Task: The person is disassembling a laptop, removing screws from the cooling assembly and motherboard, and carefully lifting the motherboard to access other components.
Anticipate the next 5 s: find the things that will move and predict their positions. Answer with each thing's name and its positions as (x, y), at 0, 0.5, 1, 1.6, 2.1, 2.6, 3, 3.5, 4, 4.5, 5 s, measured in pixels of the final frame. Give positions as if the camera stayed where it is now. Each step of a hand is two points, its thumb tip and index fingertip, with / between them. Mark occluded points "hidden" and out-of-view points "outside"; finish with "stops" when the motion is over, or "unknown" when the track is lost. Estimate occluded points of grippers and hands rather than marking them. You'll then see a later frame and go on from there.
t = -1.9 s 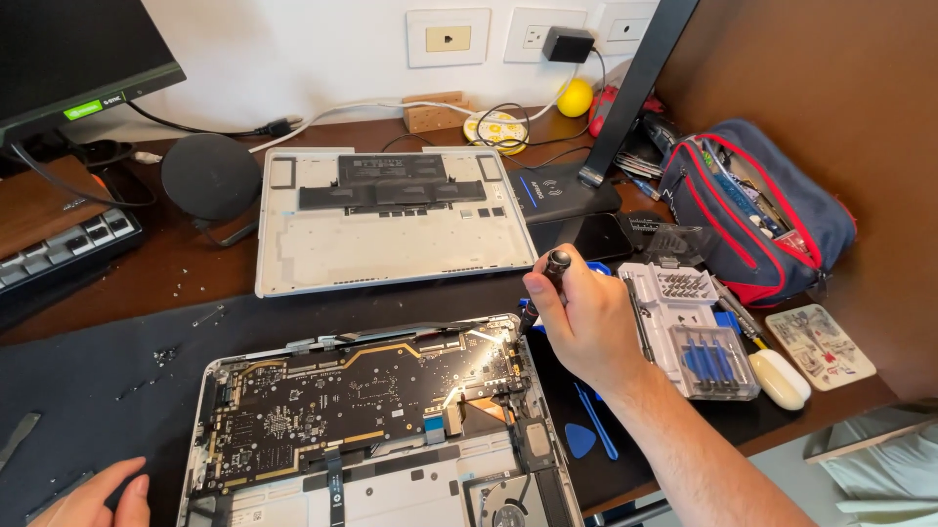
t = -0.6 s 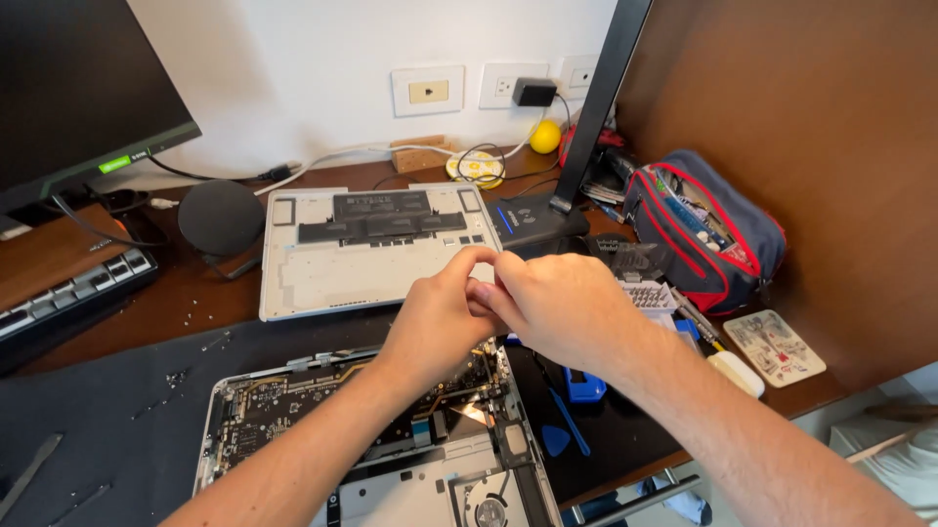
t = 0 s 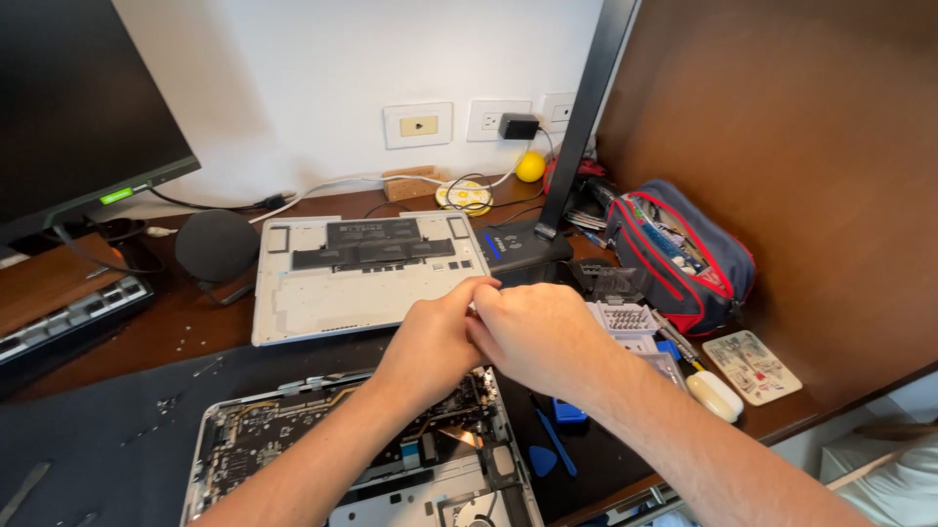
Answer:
black precision screwdriver: hidden hidden hidden hidden (492, 331) (491, 331) (490, 331) (489, 331) (498, 332) (528, 326) (575, 344)
left hand: (493, 355)/(495, 289) (497, 359)/(485, 293) (507, 366)/(491, 298) (501, 365)/(486, 316) (502, 362)/(484, 329) (509, 368)/(492, 336) (505, 363)/(489, 334) (507, 369)/(488, 340) (460, 358)/(477, 348) (481, 375)/(478, 367) (480, 367)/(473, 376)
right hand: (480, 324)/(491, 315) (479, 323)/(494, 320) (474, 322)/(491, 323) (483, 332)/(489, 326) (485, 334)/(487, 327) (478, 329)/(491, 330) (472, 332)/(483, 329) (477, 342)/(483, 332) (497, 331)/(499, 323) (528, 319)/(529, 310) (583, 344)/(591, 336)

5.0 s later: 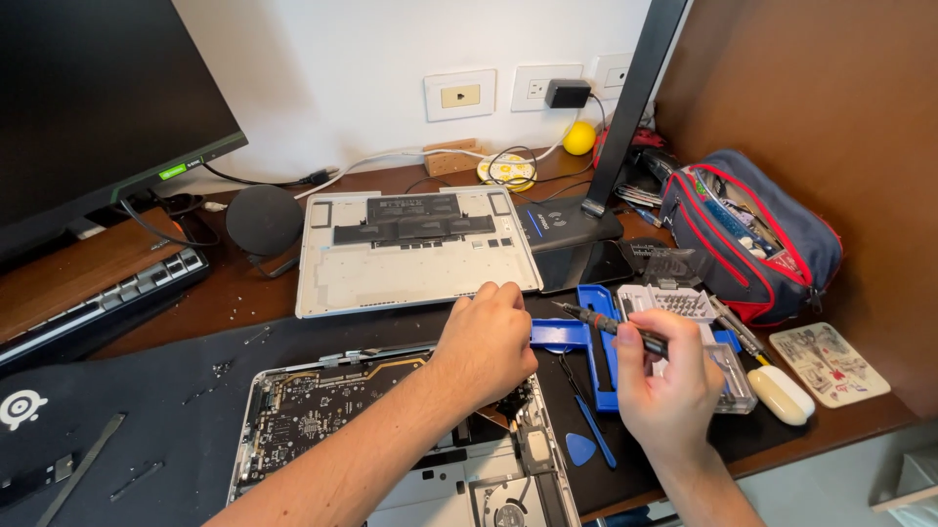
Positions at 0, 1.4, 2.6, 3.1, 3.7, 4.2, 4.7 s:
black precision screwdriver: (617, 328) hidden (487, 409) stops
black laptop motherboard: (369, 407) (369, 407) (369, 407) (380, 401) (387, 400) stops
left hand: (517, 346)/(509, 354) (187, 425)/(178, 416) (312, 475)/(307, 351) (319, 470)/(305, 353) (328, 474)/(313, 362) (325, 472)/(311, 363) (320, 475)/(306, 369)

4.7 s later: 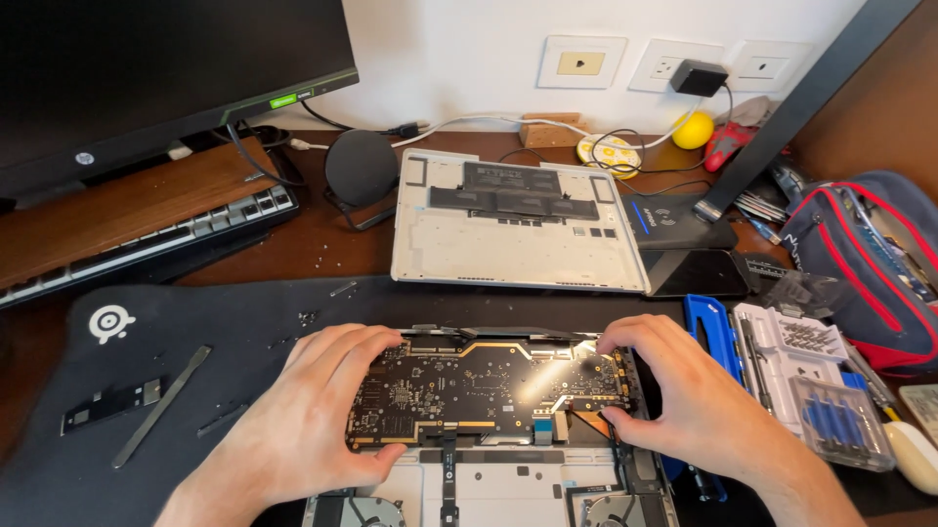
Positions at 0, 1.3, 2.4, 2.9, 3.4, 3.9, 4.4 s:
left hand: (399, 452)/(398, 340) (396, 452)/(396, 353) (419, 470)/(437, 412) (418, 472)/(443, 430) (402, 488)/(416, 452) (318, 457)/(319, 433) (318, 451)/(320, 440)
right hand: (609, 414)/(600, 356) (609, 417)/(602, 366) (666, 467)/(642, 413) (542, 471)/(528, 422) (575, 474)/(569, 456) (514, 502)/(500, 445) (425, 458)/(397, 425)

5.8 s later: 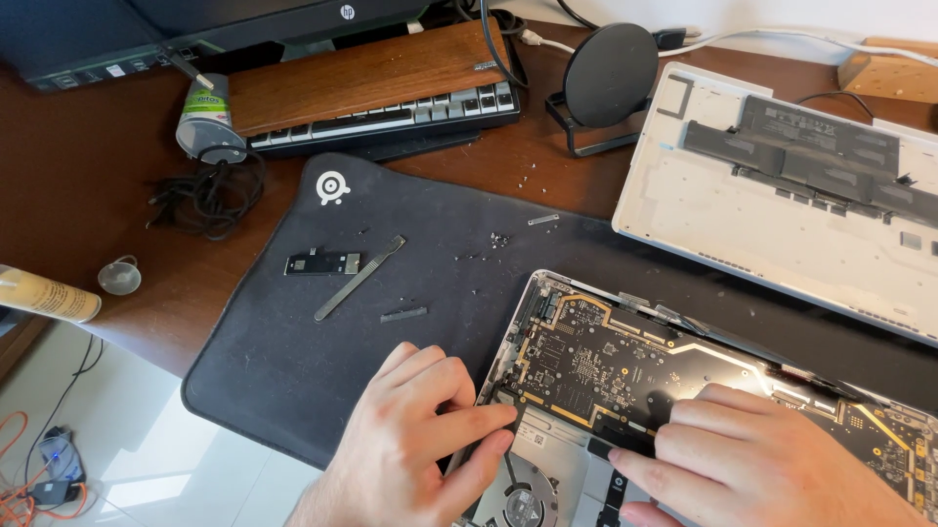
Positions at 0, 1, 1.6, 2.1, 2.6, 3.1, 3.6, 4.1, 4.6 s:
left hand: (511, 426)/(518, 415) (512, 420)/(519, 394) (508, 342)/(533, 300) (510, 341)/(526, 307) (517, 324)/(512, 325) (515, 309)/(500, 323) (517, 312)/(505, 320) (513, 313)/(516, 311) (585, 252)/(598, 263)
right hand: (621, 509)/(614, 470) (629, 474)/(643, 465) (623, 465)/(624, 443) (615, 461)/(622, 439) (615, 459)/(621, 439) (613, 457)/(619, 437) (614, 459)/(618, 434) (614, 457)/(616, 430) (617, 455)/(613, 422)

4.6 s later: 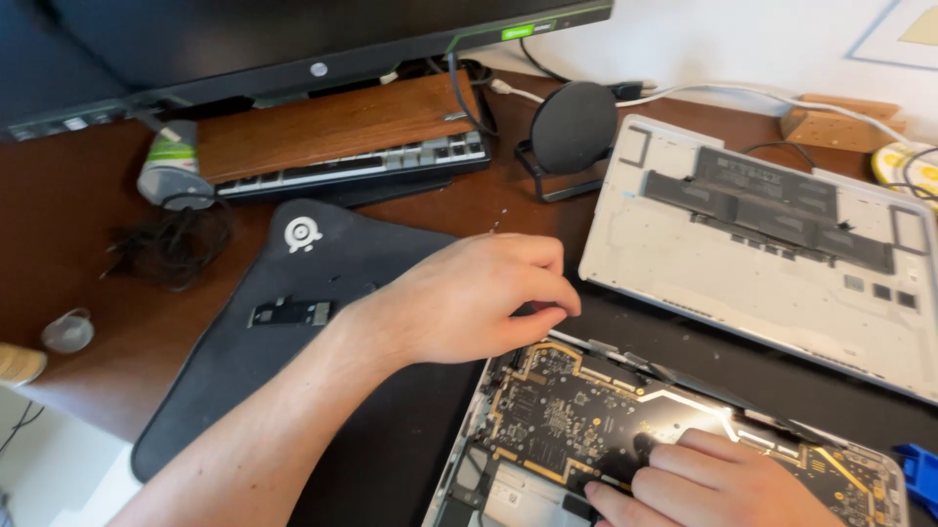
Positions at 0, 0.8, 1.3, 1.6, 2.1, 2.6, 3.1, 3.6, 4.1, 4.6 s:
left hand: (559, 311)/(571, 319) (563, 357)/(579, 341) (551, 341)/(569, 340) (552, 339)/(569, 336) (549, 348)/(565, 346) (550, 347)/(567, 347) (539, 330)/(557, 340) (529, 324)/(555, 341) (537, 332)/(557, 343) (548, 350)/(552, 347)
right hand: (597, 517)/(592, 481) (697, 400)/(666, 337) (737, 397)/(676, 370) (729, 395)/(674, 359) (722, 402)/(672, 366) (714, 437)/(650, 419) (696, 447)/(625, 397) (704, 436)/(639, 384) (705, 402)/(685, 383) (804, 353)/(766, 346)

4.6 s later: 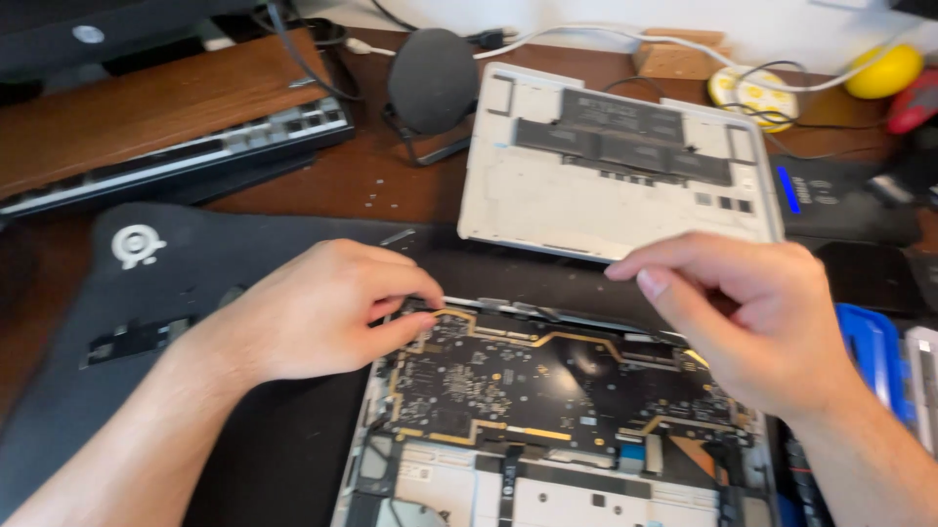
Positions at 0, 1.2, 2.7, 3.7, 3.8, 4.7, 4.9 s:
left hand: (428, 322)/(435, 317) (420, 318)/(436, 303) (427, 319)/(446, 305) (448, 454)/(476, 296) (448, 453)/(466, 295) (451, 441)/(459, 301) (451, 438)/(460, 299)
right hand: (648, 276)/(618, 275) outside/(878, 173) outside/(863, 182) (715, 447)/(703, 354) (714, 448)/(704, 354) (691, 451)/(700, 338) (686, 435)/(700, 329)

